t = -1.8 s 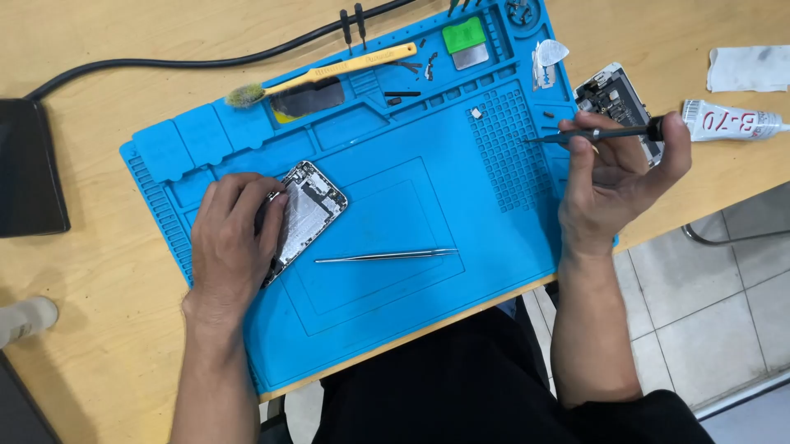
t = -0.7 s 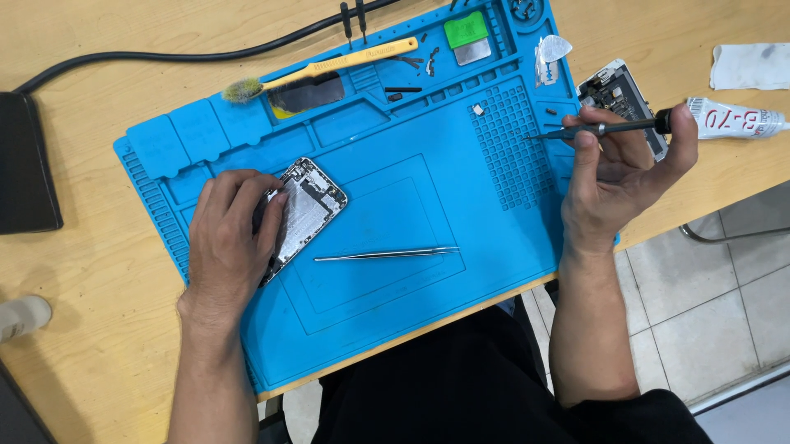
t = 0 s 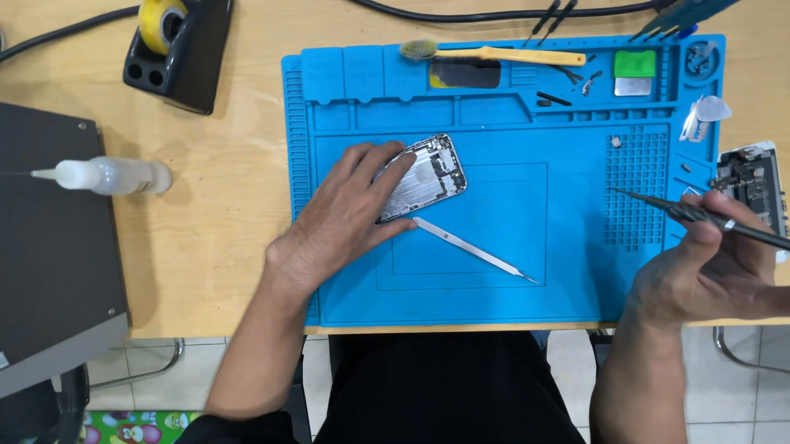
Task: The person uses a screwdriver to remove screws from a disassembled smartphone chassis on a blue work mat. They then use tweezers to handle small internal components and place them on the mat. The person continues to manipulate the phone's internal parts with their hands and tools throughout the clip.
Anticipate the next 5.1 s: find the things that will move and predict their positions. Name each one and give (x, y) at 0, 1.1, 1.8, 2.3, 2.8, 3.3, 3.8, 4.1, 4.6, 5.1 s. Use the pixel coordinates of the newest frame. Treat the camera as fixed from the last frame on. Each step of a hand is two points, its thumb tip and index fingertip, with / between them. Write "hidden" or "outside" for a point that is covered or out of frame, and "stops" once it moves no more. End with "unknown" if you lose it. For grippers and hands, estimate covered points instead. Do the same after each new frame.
open smartphone chassis: (407, 183) (401, 165) (398, 163) (396, 164) (396, 166) (396, 167) (400, 175) (401, 180) (410, 182) (415, 189)
precision screwdriver with black cap: (701, 216) (451, 132) (449, 133) (428, 144) (429, 145) (429, 150) (557, 119) (561, 108) (532, 128) (503, 134)
left hand: (413, 224)/(412, 155) (397, 187)/(407, 142) (396, 187)/(405, 129) (398, 188)/(404, 132) (401, 188)/(404, 128) (401, 189)/(403, 133) (403, 204)/(411, 154) (413, 218)/(399, 134) (422, 215)/(419, 141) (417, 212)/(425, 153)
right hand: (712, 222)/outside (461, 144)/(486, 123) (459, 142)/(480, 123) (433, 158)/(436, 141) (445, 161)/(451, 147) (445, 159)/(447, 155) (580, 118)/(617, 109) (579, 93)/(596, 65) (521, 119)/(516, 95) (458, 170)/(449, 155)

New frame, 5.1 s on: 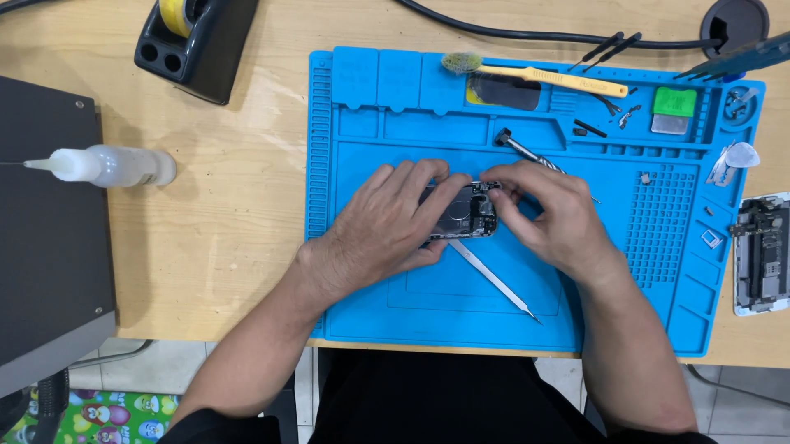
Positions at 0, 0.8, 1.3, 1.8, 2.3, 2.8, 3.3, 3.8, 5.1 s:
left hand: (440, 231)/(460, 176) (436, 231)/(464, 181) (437, 224)/(465, 182) (460, 206)/(477, 183) (456, 200)/(484, 185) (462, 200)/(480, 185) (461, 200)/(479, 185) (455, 201)/(478, 187) (455, 203)/(480, 188)
right hand: (489, 195)/(482, 177) (493, 196)/(483, 187) (494, 195)/(484, 182) (495, 196)/(495, 175) (489, 201)/(496, 192) (482, 196)/(488, 166) (485, 195)/(496, 158) (481, 201)/(516, 172) (478, 201)/(517, 186)

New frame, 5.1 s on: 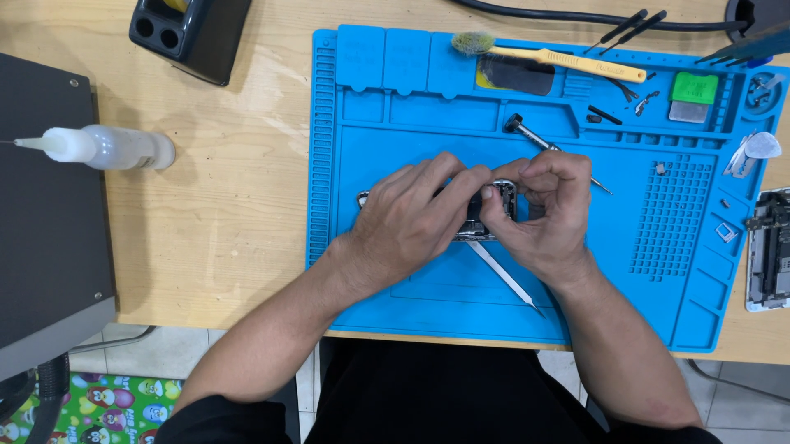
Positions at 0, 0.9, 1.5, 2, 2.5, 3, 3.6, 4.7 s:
open smartphone chassis: (454, 212) (464, 203) (433, 205) (434, 200) stops
precision screwdriver with black cap: (557, 154) (557, 154) (561, 150) (591, 160) (510, 165) (480, 155) (468, 155) (464, 173)
left hand: (464, 190)/(491, 174) (465, 240)/(498, 162) (441, 238)/(433, 180) (448, 232)/(445, 171) (460, 217)/(437, 180) (455, 213)/(436, 179) (455, 210)/(425, 185) (452, 211)/(426, 179)
right hand: (488, 189)/(530, 173) (508, 169)/(544, 134) (549, 155)/(555, 130) (583, 166)/(672, 116) (502, 176)/(563, 165) (489, 171)/(527, 159) (493, 169)/(519, 154) (491, 209)/(481, 173)

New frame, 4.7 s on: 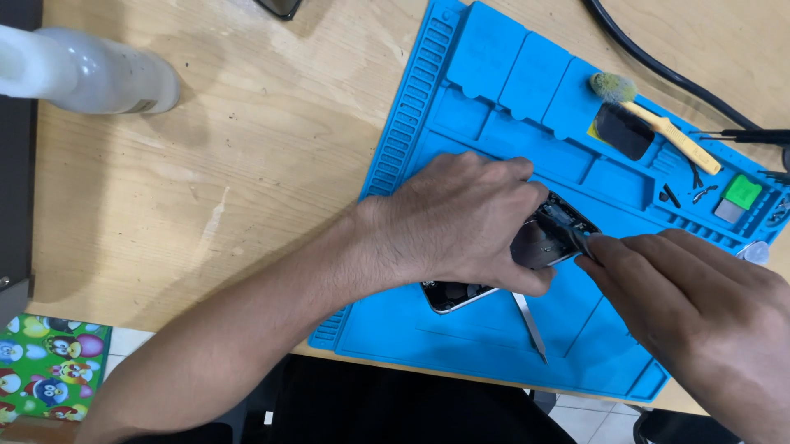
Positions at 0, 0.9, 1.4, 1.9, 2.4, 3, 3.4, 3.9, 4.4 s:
open smartphone chassis: (516, 249) (516, 248) (518, 253) (516, 255) (601, 275) (633, 310) stops
precision screwdriver with black cap: (595, 252) (597, 251) (608, 269) (659, 249) (680, 263) stops
left hand: (548, 277)/(512, 222) (546, 277)/(512, 224) (550, 276)/(518, 221) (518, 290)/(541, 208) (600, 301)/(728, 278) (663, 310)/(700, 318) (682, 312)/(713, 318) (682, 315)/(711, 318) (687, 318)/(710, 320)
right hand: (588, 285)/(594, 246) (583, 281)/(600, 248) (591, 286)/(613, 275) (629, 244)/(647, 228) (594, 284)/(601, 272) (634, 298)/(623, 305) (630, 298)/(622, 304) stops

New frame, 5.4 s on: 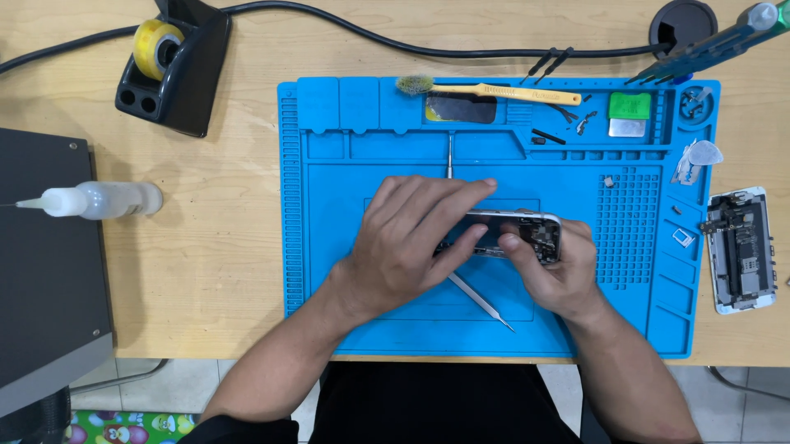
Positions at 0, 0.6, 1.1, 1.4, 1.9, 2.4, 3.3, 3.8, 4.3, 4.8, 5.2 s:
open smartphone chassis: (484, 236) (356, 156) (370, 180) (402, 197) (440, 210) (442, 210) (442, 209) (445, 202) (435, 216) (414, 213) (415, 212)
precision screwdriver with black cap: (449, 179) (449, 179) (492, 244) (594, 270) (769, 253) (763, 245) (757, 240) (754, 244) (676, 276) (454, 205) (445, 202)
left hand: (484, 225)/(497, 186) (329, 130)/(331, 112) (354, 147)/(358, 142) (391, 165)/(396, 156) (426, 182)/(432, 163) (427, 186)/(435, 163) (432, 190)/(438, 164) (448, 220)/(439, 162) (431, 244)/(425, 191) (426, 234)/(429, 193) (430, 234)/(425, 196)
right hand: (508, 229)/(503, 238) (504, 204)/(503, 173) (480, 240)/(475, 236) (555, 271)/(599, 265) (722, 239)/outside (722, 234)/outside (720, 230)/outside (721, 233)/outside (669, 251)/outside (465, 207)/(503, 206) (464, 208)/(496, 208)

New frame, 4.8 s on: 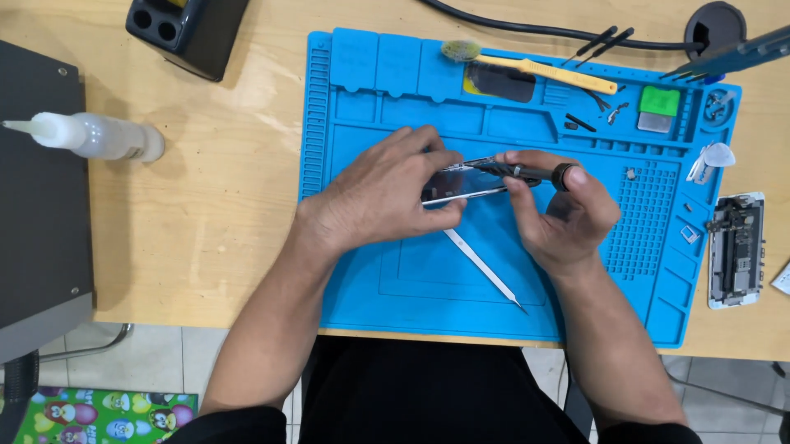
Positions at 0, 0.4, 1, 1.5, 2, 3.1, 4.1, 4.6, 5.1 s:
precision screwdriver with black cap: (516, 171) (510, 171) (484, 186) (481, 191) (493, 191) (482, 186) (486, 190) (490, 192) (483, 195)
left hand: (462, 207)/(461, 167) (465, 207)/(457, 170) (462, 211)/(453, 179) (463, 209)/(443, 190) (459, 211)/(447, 182) (463, 210)/(441, 179) (465, 217)/(446, 176) (459, 210)/(439, 182) (462, 218)/(445, 171)
right hand: (507, 180)/(570, 176) (504, 183)/(558, 179) (477, 210)/(512, 205) (486, 211)/(510, 215) (470, 201)/(510, 193) (494, 213)/(493, 197) (523, 219)/(497, 198) (500, 206)/(506, 190) (503, 213)/(494, 203)

